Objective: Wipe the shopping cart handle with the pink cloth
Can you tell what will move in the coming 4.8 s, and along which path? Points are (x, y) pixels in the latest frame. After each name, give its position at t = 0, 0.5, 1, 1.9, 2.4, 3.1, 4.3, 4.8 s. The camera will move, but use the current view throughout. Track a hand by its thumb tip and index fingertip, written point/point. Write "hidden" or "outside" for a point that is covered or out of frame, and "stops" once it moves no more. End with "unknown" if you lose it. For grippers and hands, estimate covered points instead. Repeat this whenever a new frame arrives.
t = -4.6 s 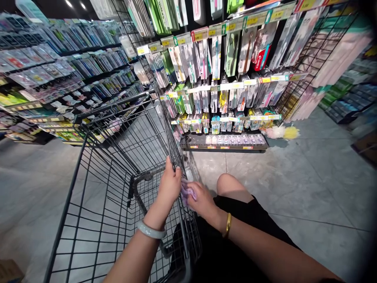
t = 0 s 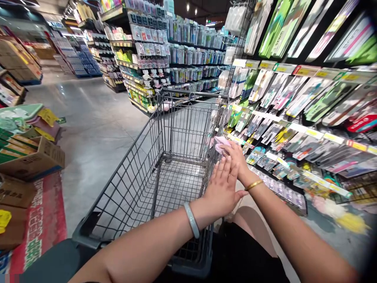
pink cloth: (221, 145) (219, 128) (216, 146) (209, 227) (218, 229) (215, 201) (225, 147) (222, 145)
gray wire shopping cart: (165, 177) (167, 172) (167, 175) (180, 167) (186, 167) (192, 163) (189, 158) (189, 155)
left hand: (248, 195)/(239, 165) (241, 192)/(237, 166) (242, 187)/(231, 160) (237, 183)/(231, 167) (232, 182)/(229, 164) (233, 181)/(229, 162) (230, 180)/(225, 160) (230, 181)/(226, 160)
right hand: (225, 154)/(219, 150) (221, 130)/(218, 128) (219, 155)/(215, 152) (214, 251)/(206, 240) (219, 211)/(216, 205) (217, 191)/(215, 185) (223, 151)/(222, 147) (222, 147)/(222, 144)

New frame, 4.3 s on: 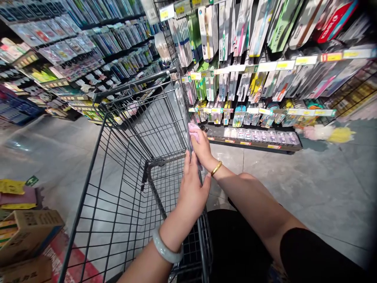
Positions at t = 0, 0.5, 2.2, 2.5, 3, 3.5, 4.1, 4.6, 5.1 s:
pink cloth: (194, 132) (193, 130) (208, 205) (216, 214) (257, 228) (275, 214) (298, 168) (317, 173) (340, 162)
gray wire shopping cart: (146, 177) (145, 173) (143, 183) (145, 186) (155, 178) (172, 155) (202, 153) (216, 159) (231, 156)
left hand: (209, 173)/(195, 152) (208, 174)/(195, 152) (210, 173)/(198, 150) (214, 167)/(202, 146) (227, 147)/(212, 132) (246, 134)/(226, 120) (211, 195)/(212, 178) unknown
right hand: (194, 138)/(191, 133) (193, 133)/(192, 128) (205, 193)/(202, 185) (215, 206)/(211, 197) (256, 224)/(246, 209) (288, 252)/(274, 229) (308, 188)/(295, 178) (326, 201)/(310, 191) (345, 197)/(326, 184)

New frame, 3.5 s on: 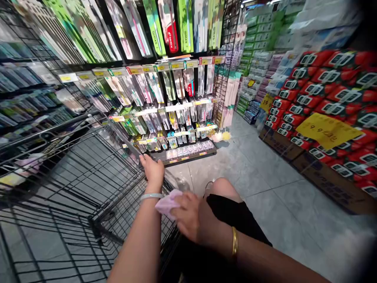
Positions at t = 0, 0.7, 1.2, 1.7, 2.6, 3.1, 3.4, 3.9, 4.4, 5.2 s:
pink cloth: (168, 204) (183, 170) (188, 169) (194, 160) (203, 155) (206, 151) (211, 164) (212, 157) (202, 161) (204, 159)
gray wire shopping cart: (94, 204) (114, 189) (124, 189) (135, 182) (141, 167) (141, 165) (145, 165) (152, 166) (151, 169) (147, 174)
left hand: (160, 159)/(145, 154) (139, 218)/(142, 205) unknown
right hand: (176, 221)/(169, 213) (189, 179)/(184, 176) (194, 182)/(188, 180) (201, 176)/(193, 173) (210, 165)/(203, 165) (213, 162)/(206, 161) (219, 173)/(211, 173) (219, 168)/(212, 162) (211, 171)/(203, 165) (206, 171)/(197, 166)

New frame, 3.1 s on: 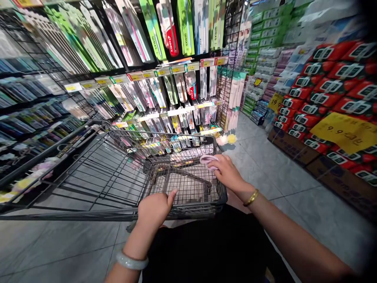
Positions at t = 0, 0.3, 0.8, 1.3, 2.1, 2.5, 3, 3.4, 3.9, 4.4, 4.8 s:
pink cloth: (209, 160) (214, 176) (215, 167) (204, 172) (206, 170) (211, 167) (212, 166) (200, 186) (188, 180) (193, 186) (181, 190)
gray wire shopping cart: (138, 177) (143, 177) (151, 178) (149, 181) (145, 186) (148, 185) (145, 184) (148, 182) (152, 183) (150, 184) (149, 186)
left hand: (176, 190)/(164, 208) (179, 185)/(169, 201) (194, 173)/(185, 187) (163, 175)/(155, 190) (167, 175)/(158, 185) (158, 179)/(150, 189) (157, 182)/(147, 195) (156, 184)/(148, 194) stops
right hand: (217, 173)/(209, 172) (223, 187)/(214, 186) (223, 180)/(215, 173) (214, 184)/(205, 177) (208, 184)/(199, 177) (212, 180)/(205, 174) (208, 180)/(203, 172) (194, 186)/(191, 176) (185, 194)/(180, 184) (196, 196)/(189, 195) (180, 198)/(188, 201)

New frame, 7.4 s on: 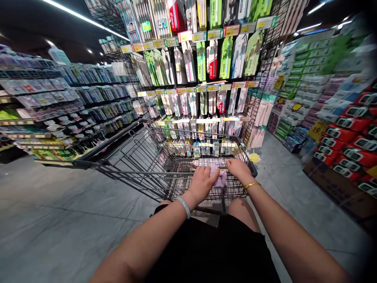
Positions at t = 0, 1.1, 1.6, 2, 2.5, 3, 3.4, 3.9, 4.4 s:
pink cloth: (219, 177) (193, 176) (171, 175) (152, 175) (152, 176) (196, 190) (190, 179) (208, 185) (210, 181)
left hand: (211, 179)/(220, 171) (188, 177)/(193, 172) (167, 176)/(172, 171) (149, 179)/(152, 169) (150, 179)/(150, 172) (184, 188)/(188, 180) (193, 185)/(185, 174) (205, 192)/(206, 180) (205, 177)/(210, 177)
right hand: (228, 162)/(228, 166) (226, 163)/(228, 167) (225, 163)/(227, 168) (225, 162)/(227, 167) (225, 162)/(227, 167) (225, 161)/(226, 166) (225, 160)/(226, 165) (225, 160)/(225, 164) (212, 193)/(210, 184)

